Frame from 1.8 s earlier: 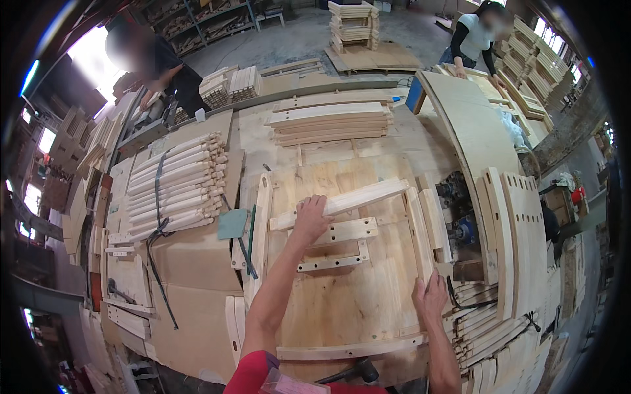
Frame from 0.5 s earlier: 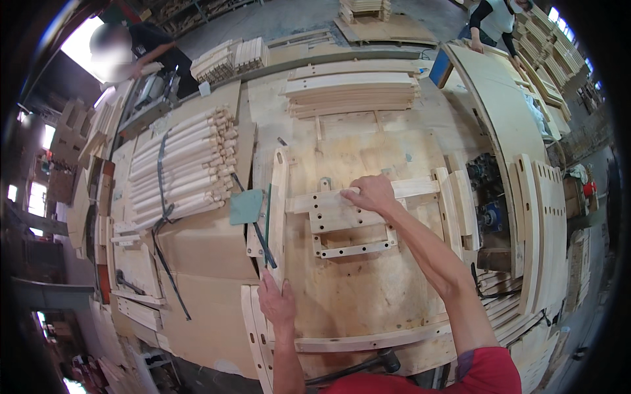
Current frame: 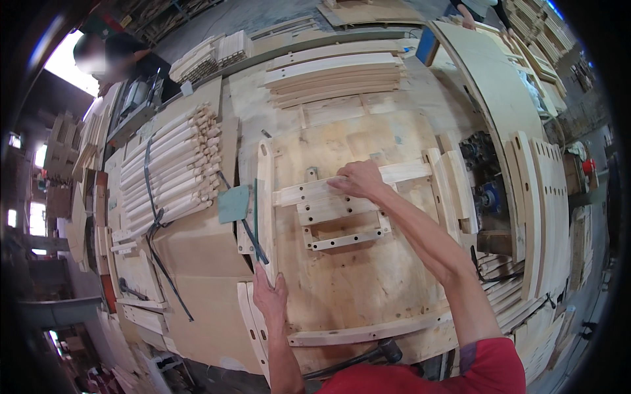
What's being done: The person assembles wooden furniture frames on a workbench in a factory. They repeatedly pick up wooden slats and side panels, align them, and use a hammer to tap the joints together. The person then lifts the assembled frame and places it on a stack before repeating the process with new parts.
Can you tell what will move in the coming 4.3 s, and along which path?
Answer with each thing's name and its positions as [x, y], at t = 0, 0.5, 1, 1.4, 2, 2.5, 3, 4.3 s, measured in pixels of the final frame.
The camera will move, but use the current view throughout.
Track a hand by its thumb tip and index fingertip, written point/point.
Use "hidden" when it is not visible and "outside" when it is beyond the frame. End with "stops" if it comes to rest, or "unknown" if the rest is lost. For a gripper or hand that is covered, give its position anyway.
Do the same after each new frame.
curved wooden side rail with slots: [446, 207] [446, 207] [446, 222] [452, 227] [448, 231] stops
narrow wooden slat: hidden hidden hidden hidden hidden [350, 283] [344, 190] [353, 223]
left hand: [278, 278]/[256, 265] [343, 185]/[334, 164] [363, 181]/[354, 162] [363, 181]/[355, 158] [372, 303]/[368, 285] [313, 304]/[322, 295] [347, 327]/[339, 313] [280, 302]/[261, 288]
right hand: [326, 184]/[342, 182] [384, 199]/[394, 185] [441, 253]/[455, 232] [458, 260]/[468, 246] [447, 285]/[444, 278] [375, 324]/[387, 306] [356, 231]/[343, 214] [294, 245]/[295, 237]

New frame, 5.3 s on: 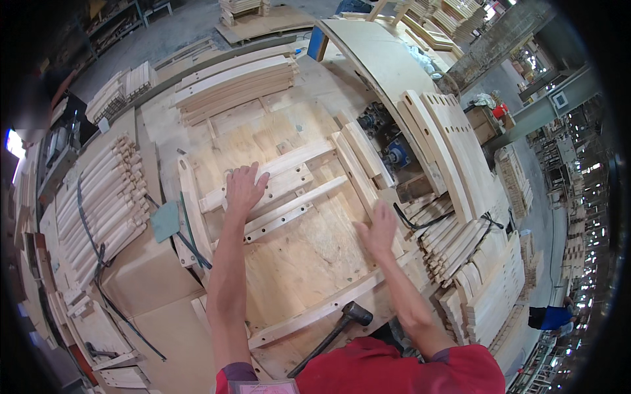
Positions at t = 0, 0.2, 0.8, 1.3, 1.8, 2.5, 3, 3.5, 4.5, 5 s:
wide wooden slat with holes: [268, 171] [258, 171] [259, 164] [267, 158] [260, 167] stops
curved wooden side rail with slots: [366, 192] [359, 185] [355, 191] [355, 191] [358, 190] [357, 188] [358, 190] [358, 189] [353, 194] [348, 191]
left hand: [264, 176]/[254, 163] [260, 175]/[251, 165] [261, 168]/[253, 163] [258, 174]/[251, 169] [256, 174]/[245, 167] [258, 174]/[246, 168] [337, 191]/[329, 177] [332, 189]/[326, 180] stops
right hand: [352, 221]/[368, 203] [371, 222]/[380, 205] [371, 228]/[382, 197] [409, 254]/[415, 233] [376, 238]/[391, 219] [367, 227]/[379, 209] [367, 229]/[380, 212] [367, 229]/[379, 214] [361, 234]/[374, 216] [358, 235]/[372, 218]

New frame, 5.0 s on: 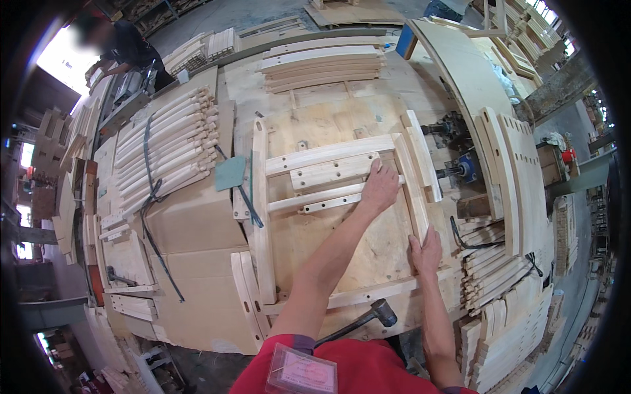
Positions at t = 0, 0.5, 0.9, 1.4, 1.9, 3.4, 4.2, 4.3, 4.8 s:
black rubber mallet: [366, 318] [366, 318] [366, 318] [366, 318] [366, 318] [366, 318] [351, 312] [329, 284] [221, 160]
left hand: [399, 188]/[393, 178] [385, 206]/[382, 186] [275, 256]/[254, 246] [274, 252]/[255, 244] [280, 257]/[262, 247] [276, 258]/[258, 249] [334, 330]/[333, 322] [319, 311]/[317, 305] [226, 208]/[228, 197]
right hand: [412, 237]/[429, 223] [349, 157]/[362, 131] [314, 179]/[325, 147] [311, 173]/[320, 145] [313, 189]/[316, 149] [305, 195]/[305, 152] stops

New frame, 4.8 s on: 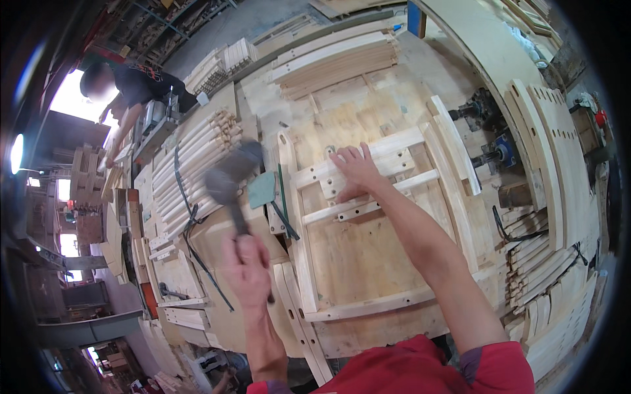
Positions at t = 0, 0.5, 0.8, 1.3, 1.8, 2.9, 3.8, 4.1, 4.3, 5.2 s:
wide wooden slat with holes: [359, 155] [363, 147] [355, 147] [363, 131] [460, 0] [497, 31] [497, 31] hidden hidden hidden
curved wooden side rail with slots: [295, 219] [295, 219] [295, 219] [301, 225] [345, 18] outside outside hidden hidden hidden
curved wooden side rail with slots: [451, 192] [451, 192] [450, 173] [477, 188] [537, 116] [486, 67] [486, 67] hidden hidden hidden
narrow wooden slat: [371, 198] [371, 198] [371, 198] [371, 182] [458, 29] [476, 31] [476, 31] hidden hidden hidden
black rubber mallet: [235, 197] [299, 210] [396, 332] [379, 347] stops
curved wooden side rail with slots: [290, 315] [290, 315] [290, 315] [290, 315] [290, 315] [290, 315] [278, 238] [280, 236] [273, 259] [273, 259]
curved wooden side rail with slots: [546, 158] [546, 158] [546, 158] hidden hidden [505, 145] [443, 182] [453, 187] [453, 191] [442, 196]
left hand: [250, 237]/[253, 225] [306, 246]/[312, 260] [395, 330]/[390, 335] [323, 259]/[300, 249] [300, 198]/[263, 175] [299, 352]/[288, 343] [300, 256]/[283, 250] [301, 266]/[284, 264] [259, 255]/[243, 248] [344, 305]/[337, 290]
right hand: [341, 203]/[332, 156] [346, 195]/[344, 148] [443, 213]/[462, 185] [470, 232]/[470, 223] [523, 125]/[517, 128] [522, 183]/[536, 173] [447, 214]/[460, 205] [453, 223]/[468, 215] [456, 222]/[474, 209] [482, 257]/[478, 251]

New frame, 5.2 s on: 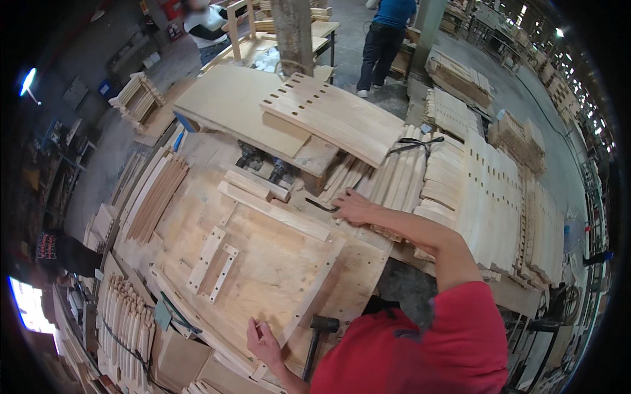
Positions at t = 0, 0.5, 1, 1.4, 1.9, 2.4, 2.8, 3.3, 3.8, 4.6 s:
narrow wooden slat: hidden [310, 252] [231, 298] [173, 247] [230, 261] [229, 264] [230, 265] [220, 271] stops
wide wooden slat with holes: [143, 192] [143, 192] [143, 192] [143, 192] [143, 192] [143, 192] [143, 192] [143, 192] [143, 202] [192, 246]
left hand: [262, 324]/[251, 318] [291, 295]/[280, 285] [222, 331]/[221, 321] [253, 334]/[239, 332] [236, 337]/[216, 334] [239, 339]/[218, 335] [240, 338]/[221, 334] [241, 343]/[222, 339] [244, 343]/[227, 341] [241, 340]/[220, 336]
right hand: [346, 218]/[340, 218] [296, 298]/[286, 297] [241, 286]/[240, 277] [187, 247]/[180, 243] [222, 293]/[218, 287] [219, 301]/[216, 297] [223, 300]/[216, 295] [192, 281]/[183, 278] [157, 191]/[147, 185] [212, 239]/[196, 238]

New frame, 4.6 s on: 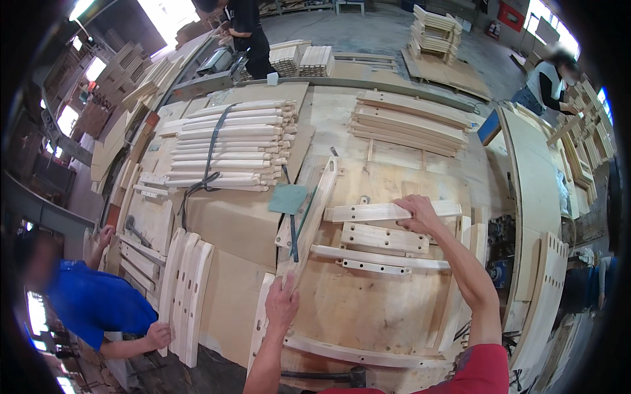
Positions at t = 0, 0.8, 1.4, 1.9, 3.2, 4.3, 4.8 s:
curved wooden side rail with slots: [457, 276] [457, 276] [454, 281] [454, 287] [452, 285] [442, 287] [445, 281]
left hand: [295, 293]/[290, 271] [373, 242]/[369, 219] [395, 222]/[389, 213] [397, 220]/[389, 211] [434, 270]/[434, 260] [430, 268]/[429, 254] [411, 279]/[413, 260]
right hand: [399, 223]/[393, 202] [419, 250]/[434, 233] [438, 323]/[453, 310] [437, 331]/[451, 316] [433, 331]/[451, 316] [423, 330]/[444, 318] [428, 309]/[450, 294]

